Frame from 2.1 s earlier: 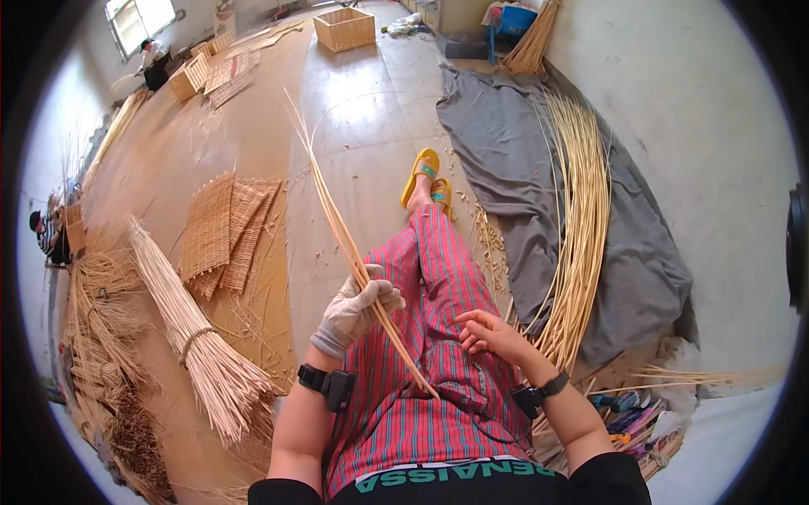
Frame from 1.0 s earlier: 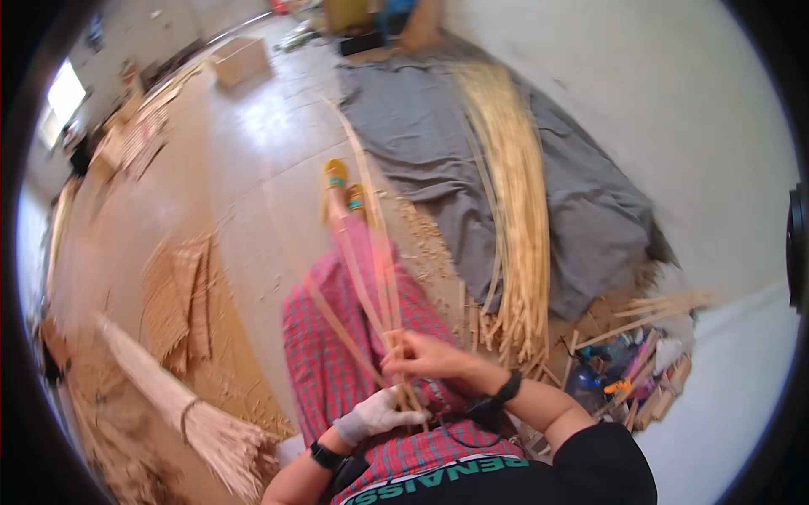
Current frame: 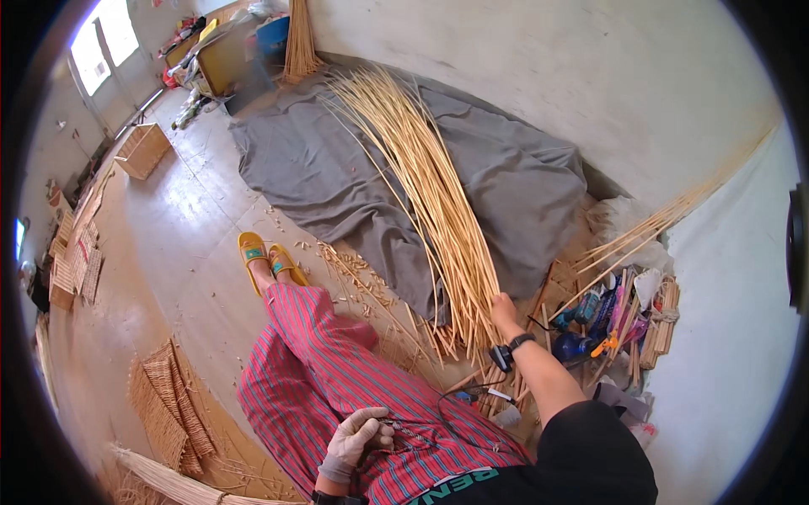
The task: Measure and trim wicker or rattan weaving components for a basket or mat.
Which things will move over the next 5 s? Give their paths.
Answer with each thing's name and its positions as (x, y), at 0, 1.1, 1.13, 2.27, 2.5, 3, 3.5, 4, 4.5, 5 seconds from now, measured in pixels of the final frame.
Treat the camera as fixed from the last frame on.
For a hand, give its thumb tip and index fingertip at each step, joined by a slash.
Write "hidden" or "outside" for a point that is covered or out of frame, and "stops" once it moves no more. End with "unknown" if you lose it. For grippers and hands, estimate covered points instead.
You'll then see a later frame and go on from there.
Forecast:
blue and silver tape measure: (464, 396) (463, 399) (465, 399) (435, 383) (381, 437) (226, 458) hidden hidden hidden hidden
left hand: (371, 422)/(382, 413) (358, 422)/(373, 422) (358, 422)/(373, 422) (376, 405)/(394, 392) (329, 444)/(353, 418) (227, 448)/(226, 445) (223, 435)/(218, 436) (203, 441)/(201, 444) (179, 418)/(180, 419) (186, 436)/(175, 432)
right hand: (489, 294)/(489, 296) (462, 399)/(459, 394) (469, 399)/(466, 393) (460, 346)/(450, 324) (430, 324)/(422, 316) (342, 351)/(350, 351) (326, 333)/(333, 326) (292, 321)/(298, 315) (302, 326)/(307, 319) (335, 360)/(339, 357)

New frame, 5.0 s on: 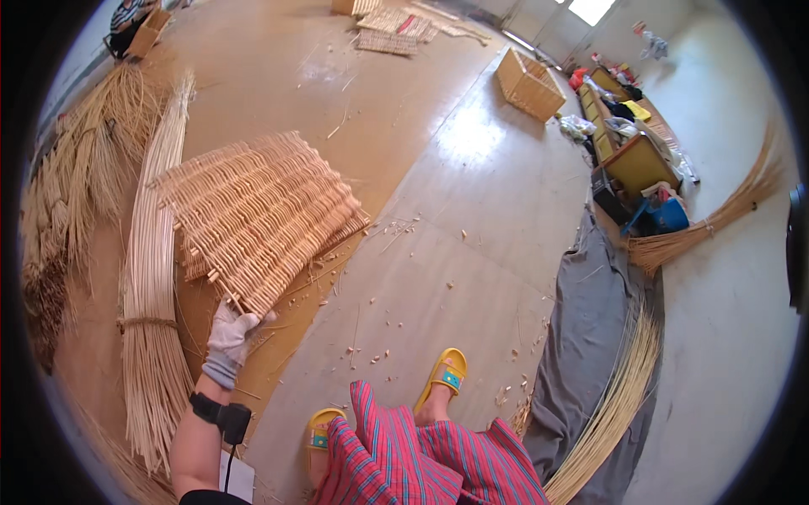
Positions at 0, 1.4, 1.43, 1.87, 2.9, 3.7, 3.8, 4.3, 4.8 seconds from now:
blue and silver tape measure: hidden (536, 331) (535, 331) hidden hidden (490, 351) (472, 356) (442, 381) (458, 380)
rectangular woven wicker panel: (259, 217) (399, 324) (400, 324) (405, 340) (414, 365) (368, 322) (383, 348) (394, 377) (386, 371)
left hand: (253, 316)/(247, 285) (341, 275)/(359, 234) (339, 274)/(357, 232) (340, 289)/(371, 256) (328, 350)/(351, 332) (248, 351)/(242, 336) (267, 376)/(258, 353) (342, 353)/(357, 329) (349, 345)/(363, 331)
right hand: outside (524, 292)/(529, 272) (522, 291)/(528, 271) (512, 323)/(541, 293) (520, 375)/(559, 351) (459, 330)/(465, 321) (441, 336)/(452, 325) (415, 361)/(425, 345) (424, 354)/(433, 347)

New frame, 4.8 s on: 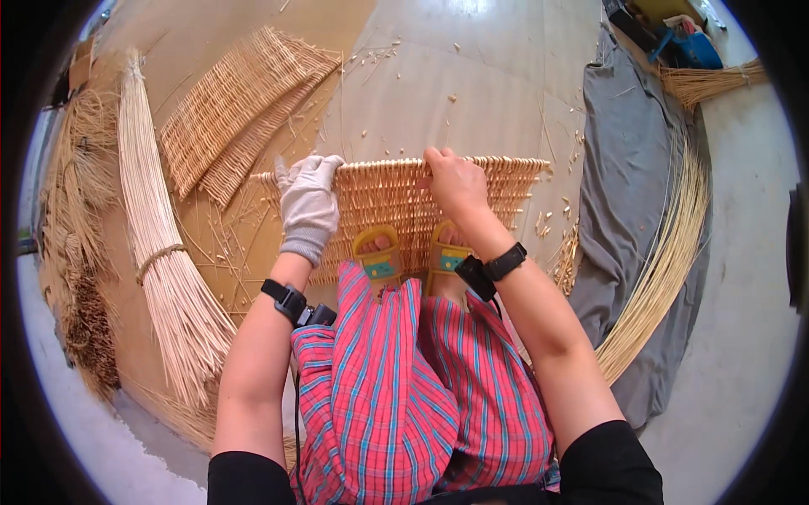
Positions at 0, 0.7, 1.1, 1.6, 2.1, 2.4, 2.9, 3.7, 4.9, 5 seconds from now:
blue and silver tape measure: (474, 203) (502, 194) (504, 196) (507, 199) (513, 210) (599, 275) hidden (597, 396) outside outside
rectangular woven wicker panel: (394, 212) (405, 83) (393, 196) (404, 202) (403, 197) (423, 158) (497, 255) (435, 318) (428, 367) (421, 369)
left hand: (328, 184)/(339, 163) (302, 188)/(284, 161) (307, 180)/(309, 159) (324, 178)/(324, 154) (313, 186)/(318, 168) (230, 207)/(184, 152) outside/(110, 475) (305, 475)/(249, 430) (241, 406)/(268, 394) (238, 408)/(250, 397)
right hand: (426, 177)/(435, 166) (495, 147)/(485, 148) (481, 177)/(496, 141) (473, 171)/(489, 153) (478, 170)/(497, 158) (568, 187)/(599, 167) unknown

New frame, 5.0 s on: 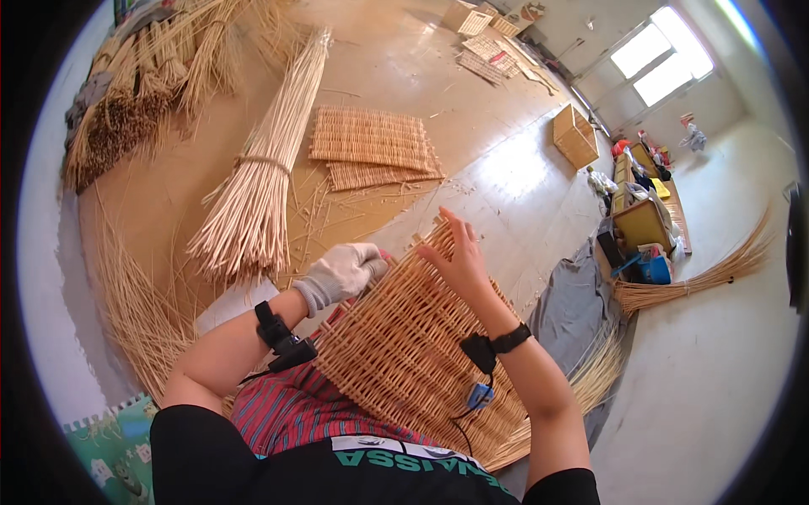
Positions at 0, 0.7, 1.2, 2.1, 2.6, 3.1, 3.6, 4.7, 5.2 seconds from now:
blue and silver tape measure: (479, 396) (479, 396) (479, 396) (479, 396) (485, 404) (490, 412) (517, 476) (452, 431) (452, 431)
rectangular woven wicker panel: (420, 350) (426, 355) (426, 359) (447, 344) (429, 340) (429, 340) (440, 338) (419, 322) (423, 333)
left hand: (385, 263)/(383, 268) (399, 322)/(380, 269) (395, 321)/(374, 266) (323, 360)/(316, 339) (285, 363)/(281, 356) (295, 337)/(287, 318) (446, 404)/(466, 396) (496, 312)/(490, 285) (494, 309)/(488, 282)
right hand: (423, 251)/(448, 212) (401, 295)/(403, 255) (398, 288)/(405, 257) (341, 346)/(346, 314) (443, 391)/(451, 368) (473, 405)/(483, 391) (514, 460)/(509, 455) (541, 343)/(541, 345) (537, 366)/(540, 354)

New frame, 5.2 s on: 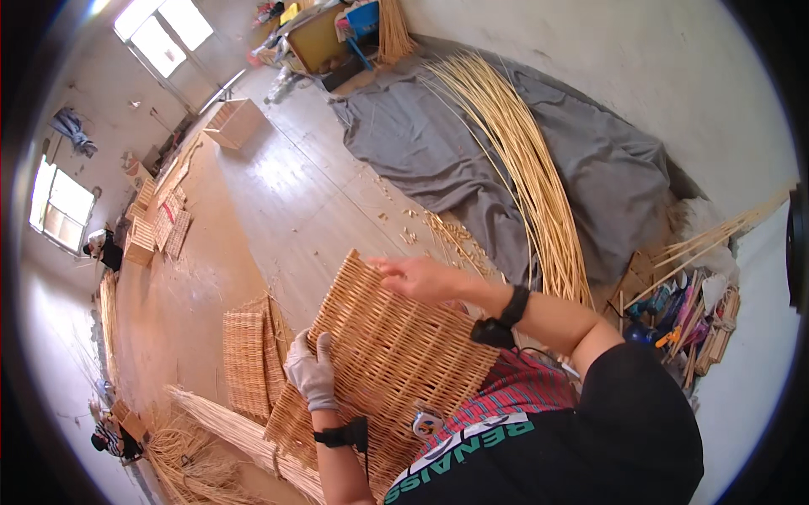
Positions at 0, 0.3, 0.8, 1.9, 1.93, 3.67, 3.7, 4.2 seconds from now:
blue and silver tape measure: (427, 425) (427, 425) (427, 425) (427, 425) (427, 425) (442, 415) (442, 413) (406, 415)
rectangular woven wicker panel: (379, 366) (378, 378) (366, 378) (372, 382) (373, 380) (378, 374) stops
left hand: (326, 335)/(306, 333) (380, 329)/(357, 301) (448, 334)/(454, 309) (424, 323)/(416, 292) (427, 327)/(420, 294) (443, 427)/(435, 411) (444, 427)/(435, 411) (415, 406)/(407, 399)
right hand: (388, 278)/(382, 263) (470, 315)/(471, 287) (470, 373)/(481, 331) (473, 360)/(453, 322) (478, 361)/(454, 325) (416, 397)/(414, 393) (412, 391)/(411, 390) (382, 395)/(370, 381)

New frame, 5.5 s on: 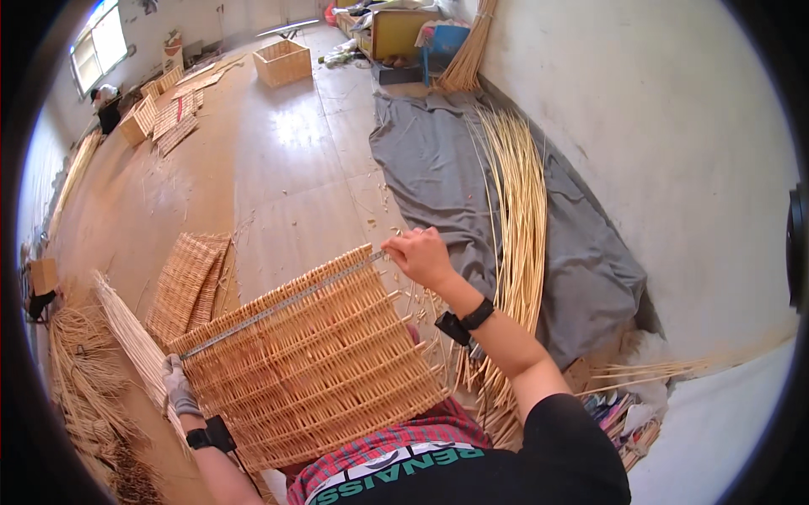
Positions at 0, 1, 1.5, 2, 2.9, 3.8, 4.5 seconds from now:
blue and silver tape measure: (394, 250) (405, 312) (419, 306) (418, 309) hidden (348, 407) (348, 407)
left hand: (165, 361)/(169, 363) (194, 424)/(199, 419) (197, 414)/(197, 407) (207, 432)/(203, 427) (260, 454)/(267, 449) (263, 452)/(258, 446) (256, 434)/(226, 417)
right hand: (379, 253)/(380, 250) (411, 311)/(415, 306) (402, 309)/(404, 301) (409, 309)/(413, 306) (298, 479)/(282, 474) (223, 437)/(214, 427) (201, 397)/(195, 386)

